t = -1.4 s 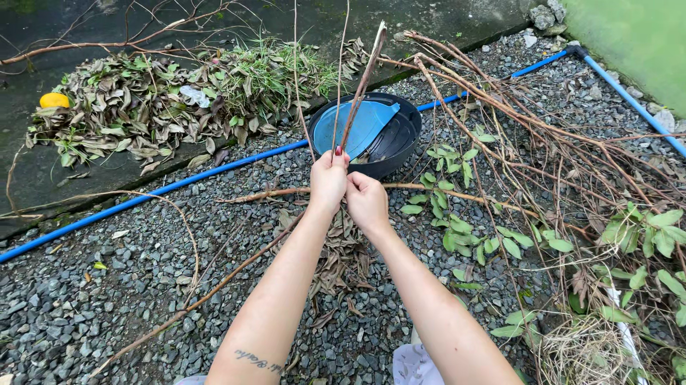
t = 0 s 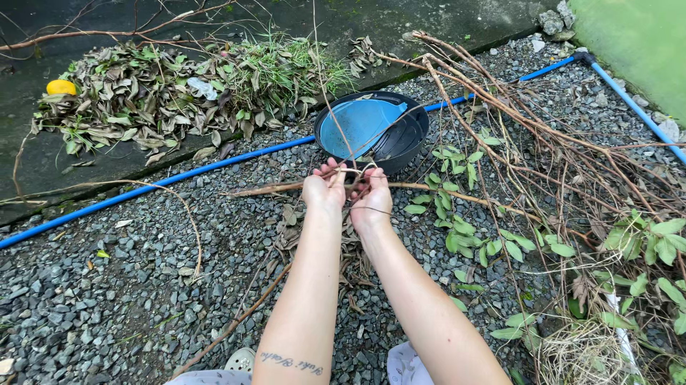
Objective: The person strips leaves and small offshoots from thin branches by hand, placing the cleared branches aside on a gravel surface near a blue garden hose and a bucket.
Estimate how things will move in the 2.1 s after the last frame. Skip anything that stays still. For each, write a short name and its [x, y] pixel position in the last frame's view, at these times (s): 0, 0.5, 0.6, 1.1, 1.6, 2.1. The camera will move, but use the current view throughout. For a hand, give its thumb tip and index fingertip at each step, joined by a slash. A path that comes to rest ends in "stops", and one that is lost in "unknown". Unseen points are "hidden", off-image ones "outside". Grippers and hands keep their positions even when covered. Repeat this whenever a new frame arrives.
bunch of thin bare branches: [349, 178] [356, 189] [364, 191] [379, 187] [378, 187] [371, 182]
left hand: [317, 174]/[318, 171] [336, 188]/[339, 183] [341, 194]/[345, 189] [274, 204]/[275, 198] [287, 158]/[283, 134] [310, 157]/[310, 154]
right hand: [382, 170]/[371, 174] [368, 167]/[372, 164] [375, 171]/[373, 166] [393, 175]/[388, 173] stops

